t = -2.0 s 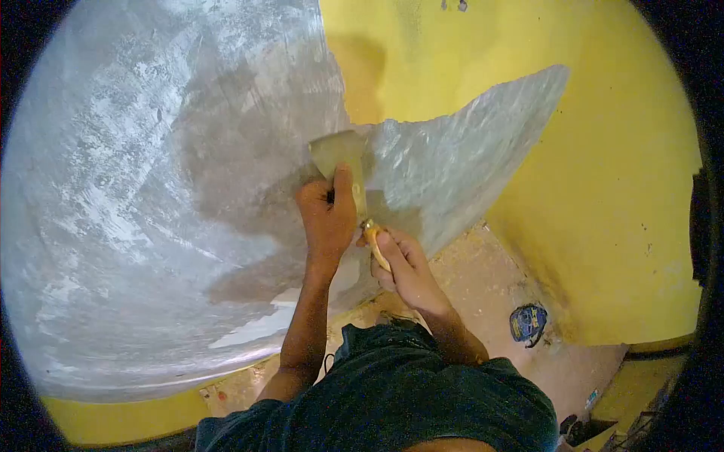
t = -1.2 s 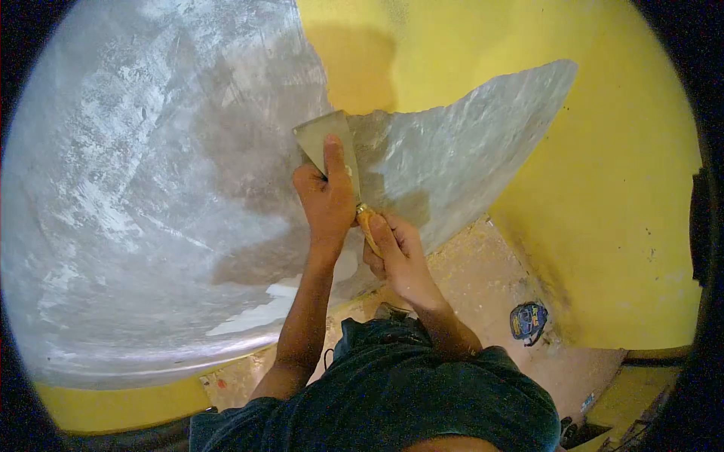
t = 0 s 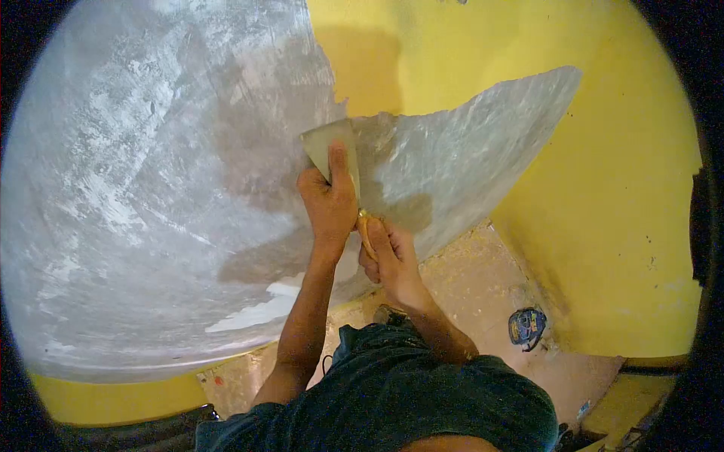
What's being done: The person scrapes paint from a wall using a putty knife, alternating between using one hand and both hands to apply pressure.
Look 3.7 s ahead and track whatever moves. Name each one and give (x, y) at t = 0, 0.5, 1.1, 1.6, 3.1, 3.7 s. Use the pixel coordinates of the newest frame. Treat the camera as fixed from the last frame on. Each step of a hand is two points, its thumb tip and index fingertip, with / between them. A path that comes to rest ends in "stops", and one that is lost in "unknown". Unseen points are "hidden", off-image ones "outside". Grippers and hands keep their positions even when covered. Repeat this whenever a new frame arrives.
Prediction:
putty knife with yellow wooden handle: (352, 190) (354, 157) (352, 170) (354, 184) (363, 175) (377, 170)
left hand: (336, 134)/(348, 157) (335, 112)/(348, 135) (329, 120)/(344, 152) (336, 122)/(352, 156) (354, 158)/(334, 178) (198, 198)/(188, 180)
right hand: (372, 213)/(354, 227) (376, 192)/(356, 209) (374, 200)/(352, 215) (375, 206)/(356, 226) (365, 203)/(366, 168) (380, 207)/(380, 163)

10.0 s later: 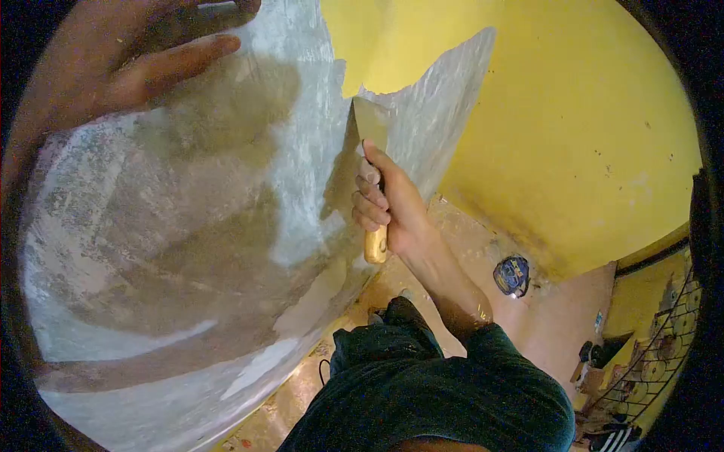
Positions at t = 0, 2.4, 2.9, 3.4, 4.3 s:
putty knife with yellow wooden handle: (373, 169) (369, 167) (372, 167) (429, 199) (400, 319)
right hand: (371, 143)/(375, 182) (370, 139)/(370, 183) (370, 138)/(376, 183) (436, 189)/(419, 228) (399, 350)/(389, 346)

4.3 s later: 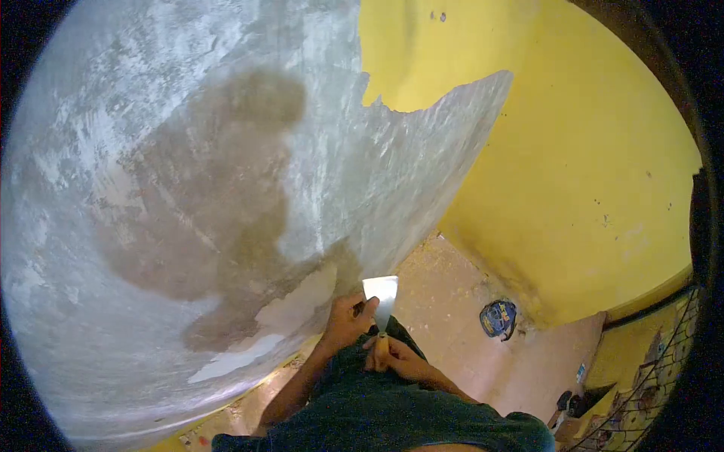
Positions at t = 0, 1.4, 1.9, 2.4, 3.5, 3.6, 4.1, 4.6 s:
putty knife with yellow wooden handle: (381, 322) (376, 178) (382, 172) (383, 168) (382, 164) (383, 141) (384, 169) (391, 171)
left hand: (379, 299)/(371, 312) (360, 135)/(361, 176) (364, 130)/(371, 174) (362, 133)/(368, 173) (359, 120)/(368, 161) (365, 105)/(370, 145) (364, 126)/(369, 163) (381, 134)/(376, 169)
right hand: (377, 351)/(368, 348) (393, 201)/(378, 181) (402, 193)/(382, 176) (405, 188)/(385, 170) (399, 180)/(380, 163) (404, 169)/(382, 153) (402, 195)/(386, 173) (405, 190)/(393, 170)

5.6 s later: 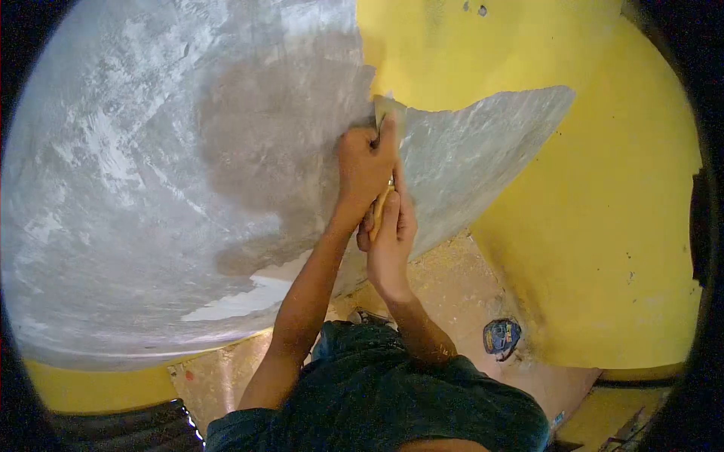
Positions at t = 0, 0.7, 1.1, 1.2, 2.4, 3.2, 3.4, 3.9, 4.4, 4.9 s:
left hand: (392, 118)/(383, 155) (161, 31)/outside (173, 72)/(205, 4) (173, 90)/(209, 25) (178, 168)/(224, 109) (182, 167)/(221, 114) (182, 169)/(222, 113) (187, 169)/(218, 120) (181, 177)/(225, 120) (180, 182)/(223, 125)
right hand: (395, 191)/(395, 165) (387, 189)/(396, 164) (382, 193)/(394, 172) (386, 192)/(399, 169) (378, 192)/(390, 168) (373, 201)/(384, 178) (380, 188)/(390, 168) (386, 186)/(394, 165) (377, 193)/(385, 172) (390, 182)/(399, 162)

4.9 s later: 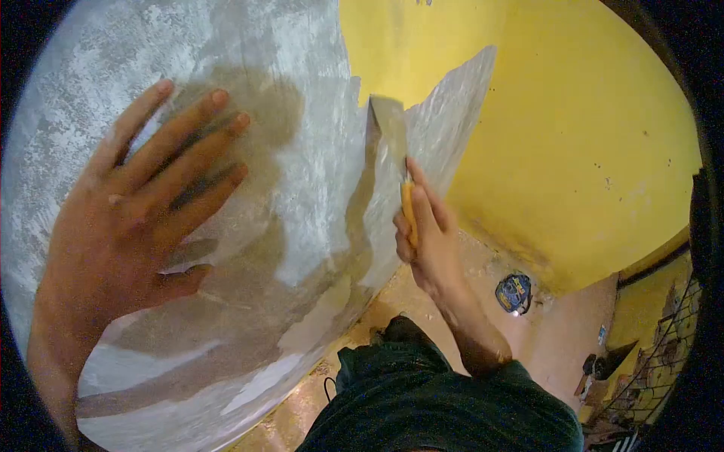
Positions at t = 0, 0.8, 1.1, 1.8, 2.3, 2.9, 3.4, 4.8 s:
putty knife with yellow wooden handle: (403, 169) (395, 159) (396, 170) (404, 170) (401, 175) (398, 156) (415, 180) (396, 165)
right hand: (416, 187)/(406, 166) (408, 189)/(402, 166) (408, 192)/(402, 168) (413, 195)/(406, 171) (408, 201)/(404, 172) (412, 183)/(403, 158) (406, 218)/(424, 175) (410, 219)/(401, 166)

